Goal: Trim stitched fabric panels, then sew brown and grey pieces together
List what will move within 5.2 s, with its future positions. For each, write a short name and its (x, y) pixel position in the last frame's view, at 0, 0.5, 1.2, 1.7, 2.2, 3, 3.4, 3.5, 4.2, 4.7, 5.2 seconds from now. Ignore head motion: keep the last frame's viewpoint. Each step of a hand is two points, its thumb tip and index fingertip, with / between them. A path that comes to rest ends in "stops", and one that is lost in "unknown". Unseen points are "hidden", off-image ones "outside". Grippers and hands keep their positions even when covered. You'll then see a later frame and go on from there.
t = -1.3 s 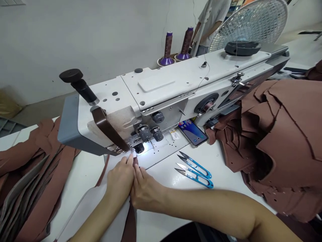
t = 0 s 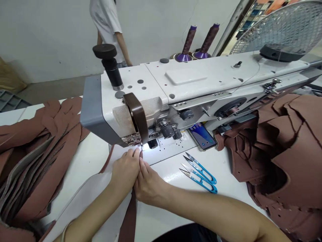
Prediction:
narrow brown fabric strip: (130, 218) (130, 220) (132, 223) (134, 219) (135, 220) (138, 215) (137, 211) (138, 211) (138, 208) (140, 221) (146, 220)
wide brown panel with grey backing: (88, 200) (91, 195) (103, 206) (110, 205) (110, 207) (113, 208) (113, 208) (113, 208) (113, 213) (114, 215) (120, 213)
left hand: (135, 157)/(137, 150) (135, 159)/(137, 160) (131, 166)/(138, 158) (135, 162)/(140, 155) (133, 166)/(139, 156) (135, 161)/(141, 154) (137, 158)/(142, 153) (135, 159)/(142, 151) (134, 160)/(140, 153) (133, 166)/(140, 156) (135, 163)/(140, 154)
right hand: (139, 178)/(133, 169) (139, 180)/(133, 170) (137, 186)/(132, 176) (137, 182)/(134, 175) (137, 186)/(133, 178) (138, 182)/(134, 174) (137, 175)/(134, 168) (138, 174)/(135, 166) (138, 172)/(136, 164) (142, 190)/(138, 178) (143, 181)/(139, 171)

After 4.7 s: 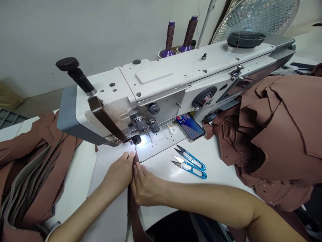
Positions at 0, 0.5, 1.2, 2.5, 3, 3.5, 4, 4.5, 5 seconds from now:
narrow brown fabric strip: (134, 210) (140, 208) (143, 206) (133, 196) (130, 191) (131, 190) (139, 186) (139, 183) (144, 189)
wide brown panel with grey backing: (112, 208) (117, 206) (118, 199) (115, 193) (114, 189) (113, 182) (102, 167) (106, 165) (108, 157)
left hand: (127, 163)/(134, 153) (129, 160)/(134, 151) (129, 159)/(135, 154) (128, 157)/(135, 156) (130, 155)/(135, 156) (127, 159)/(134, 161) (125, 156)/(130, 157) (129, 153)/(133, 153) (125, 161)/(133, 153)
right hand: (136, 183)/(132, 173) (136, 175)/(132, 167) (135, 173)/(132, 165) (133, 177)/(130, 167) (132, 179)/(131, 171) (133, 174)/(131, 166) (138, 167)/(135, 160) (138, 163)/(134, 156) (139, 171)/(135, 161)

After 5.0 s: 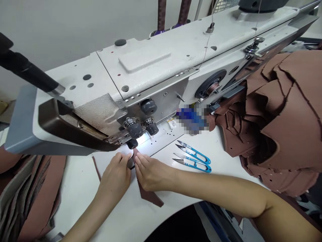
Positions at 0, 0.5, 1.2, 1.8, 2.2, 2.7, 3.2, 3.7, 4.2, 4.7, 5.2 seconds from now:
narrow brown fabric strip: (146, 193) (138, 192) (129, 195) (126, 191) (126, 185) (125, 179) (125, 175) (124, 177) (125, 174) (119, 194) (112, 217)
wide brown panel with grey backing: (104, 163) (103, 162) (104, 160) (102, 162) (103, 164) (102, 162) (102, 159) (100, 158) (99, 154) (91, 180) (81, 213)
left hand: (124, 165)/(131, 155) (126, 161)/(132, 156) (124, 164)/(130, 161) (128, 157)/(132, 155) (127, 153)/(131, 151) (124, 152)/(127, 155) (122, 152)/(124, 153) (122, 152)/(126, 153) (120, 153)/(123, 151) unknown
right hand: (139, 173)/(134, 164) (133, 177)/(130, 165) (132, 185)/(128, 171) (130, 183)/(126, 171) (128, 178)/(125, 166) (128, 172)/(124, 161) (129, 170)/(123, 158) (128, 172)/(123, 160) (129, 171)/(124, 161) (130, 176)/(126, 173) (125, 197)/(113, 191)

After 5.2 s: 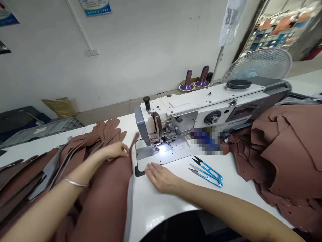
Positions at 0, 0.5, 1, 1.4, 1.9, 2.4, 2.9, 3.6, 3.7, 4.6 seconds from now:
narrow brown fabric strip: (140, 192) (131, 210) (137, 194) (139, 181) (140, 197) (145, 212) (152, 204) (160, 202) (164, 202) (168, 198)
wide brown panel with grey backing: (123, 180) (111, 206) (117, 195) (120, 183) (121, 194) (126, 174) (137, 207) (149, 199) (154, 198) (155, 194)
curved fabric strip with grey backing: hidden hidden outside outside (42, 218) (129, 187) (111, 209) (136, 191) (140, 190) (142, 185)
right hand: (152, 178)/(146, 171) (127, 187)/(124, 178) (138, 165)/(137, 165) (142, 158)/(134, 157) (142, 159)/(135, 157) (147, 180)/(148, 180) (148, 181)/(141, 175) (155, 173)/(151, 168) (157, 174)/(154, 168) (161, 171)/(159, 168)

